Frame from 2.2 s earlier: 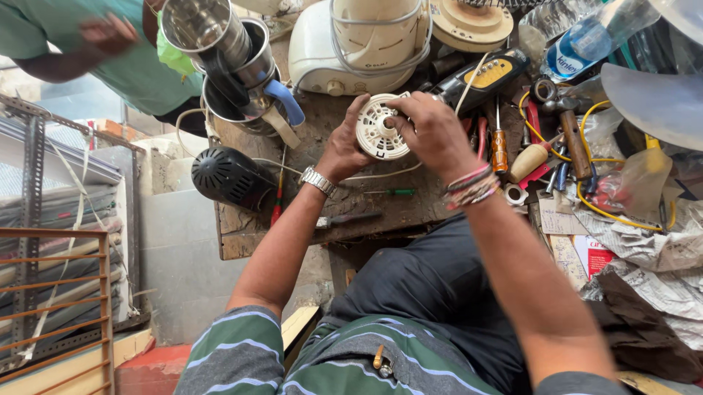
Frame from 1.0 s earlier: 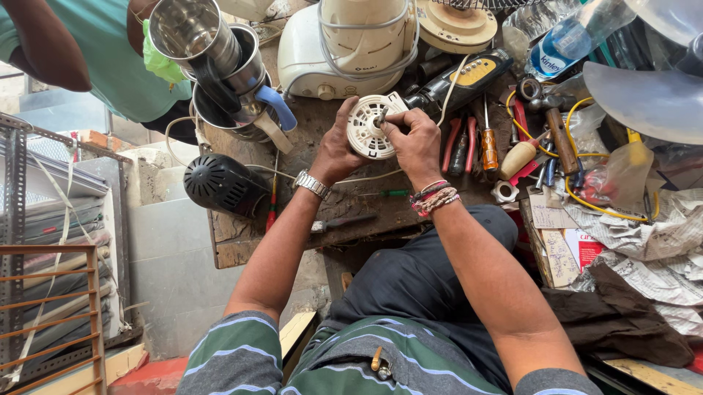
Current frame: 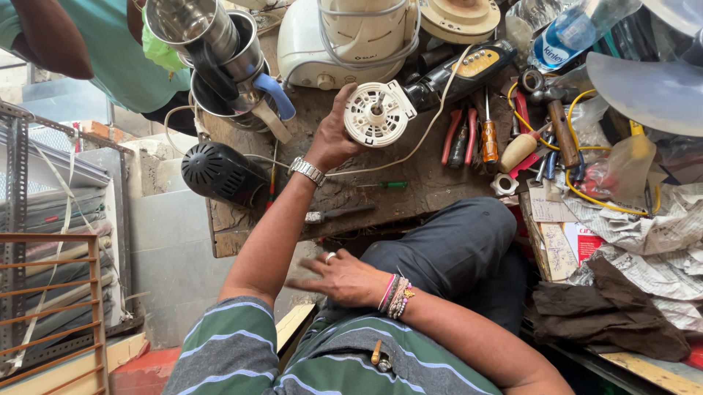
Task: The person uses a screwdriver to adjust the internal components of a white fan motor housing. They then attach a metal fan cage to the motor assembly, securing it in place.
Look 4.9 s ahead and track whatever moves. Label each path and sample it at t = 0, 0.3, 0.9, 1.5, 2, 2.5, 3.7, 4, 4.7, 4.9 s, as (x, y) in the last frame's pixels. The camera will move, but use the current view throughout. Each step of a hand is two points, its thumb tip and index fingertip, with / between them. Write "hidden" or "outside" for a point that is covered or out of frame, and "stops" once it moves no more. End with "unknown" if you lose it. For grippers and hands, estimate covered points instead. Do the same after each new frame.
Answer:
white fan motor housing with black stand: (376, 115) (374, 115) (374, 100) (392, 137) (395, 145) (392, 134) (367, 71) (374, 71) stops
black wire fan cage: outside outside outside outside outside outside (549, 51) (512, 72) (416, 79) (427, 88)
dark brown cloth: (604, 313) (604, 313) (604, 313) (604, 313) (604, 313) (604, 313) (604, 313) (604, 313) (616, 288) (612, 310)
left hand: (377, 144)/(353, 82) (376, 143)/(351, 81) (377, 134)/(351, 90) (402, 165)/(376, 136) (409, 173)/(384, 140) (403, 164)/(389, 132) (364, 100)/(331, 61) (325, 116)/(341, 99) (288, 140)/(298, 118) (292, 137)/(297, 116)
right hand: (315, 290)/(307, 280) (355, 248)/(341, 236) (400, 143)/(395, 118) (427, 177)/(419, 154) (522, 23)/(514, 32) outside (553, 215)/(569, 159) (525, 229)/(540, 171) (628, 301)/(644, 273) (639, 321)/(635, 290)

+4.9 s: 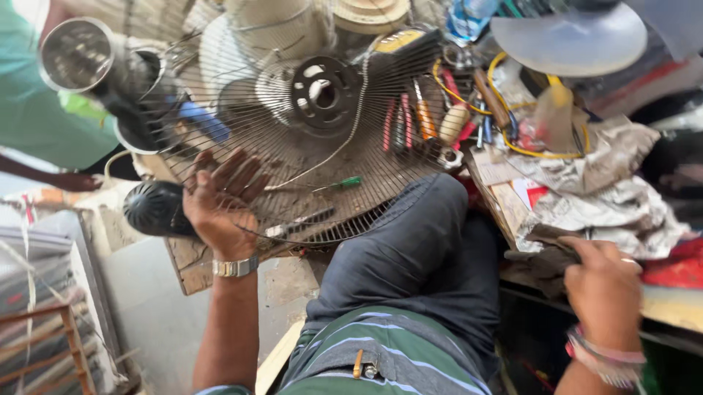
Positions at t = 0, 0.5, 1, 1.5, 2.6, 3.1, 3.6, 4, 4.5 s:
black wire fan cage: (324, 95) (342, 117) (333, 114) (329, 112) (312, 88) (348, 103) (375, 125) (346, 113) (312, 72)
dark brown cloth: (549, 258) (277, 181) (270, 173) (333, 125) (515, 49) (379, 93) (399, 147) (350, 178) (313, 204)
left hand: (202, 176)/(204, 153) (210, 175)/(212, 145) (197, 163)/(201, 134) (196, 165)/(197, 138) (181, 166)/(191, 137) (215, 171)/(201, 133) (234, 170)/(227, 135) (210, 172)/(205, 142) (185, 169)/(195, 145)
right hand: (576, 261)/(566, 234) (289, 201)/(266, 171) (295, 158)/(267, 138) (335, 167)/(323, 147) (507, 66)/(502, 33) (362, 143)/(361, 117) (373, 144)/(369, 123) (344, 177)/(334, 162) (358, 192)/(347, 183)

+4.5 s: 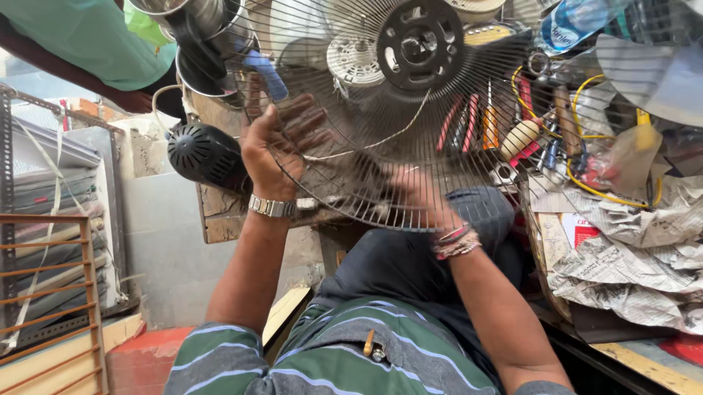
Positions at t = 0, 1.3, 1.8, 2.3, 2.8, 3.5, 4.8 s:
white fan motor housing with black stand: (360, 60) (360, 60) (360, 60) (360, 60) (360, 60) (360, 60) (383, 83)
black wire fan cage: (420, 46) (471, 101) (413, 49) (391, 54) (379, 28) (384, 19) (544, 103)
dark brown cloth: (362, 181) (460, 72) (544, 38) (437, 131) (323, 191) (635, 318) (635, 318)
left hand: (266, 112)/(278, 90) (310, 125)/(299, 84) (238, 91)/(228, 49) (234, 102)/(222, 63) (223, 83)/(198, 47) (216, 98)/(225, 68) (389, 113)/(345, 56)
right hand: (409, 183)/(401, 170) (424, 47)/(426, 46) (563, 69)/(566, 33) (444, 139)/(434, 127) (350, 228)/(341, 221) (611, 273)/(641, 245) (545, 272)/(553, 217)

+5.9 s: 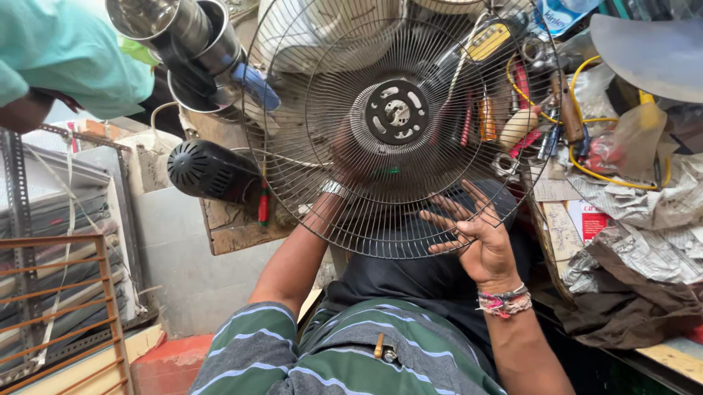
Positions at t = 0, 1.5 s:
black wire fan cage: (397, 112) (386, 123)
right hand: (462, 225)/(458, 178) (499, 186)/(482, 152)

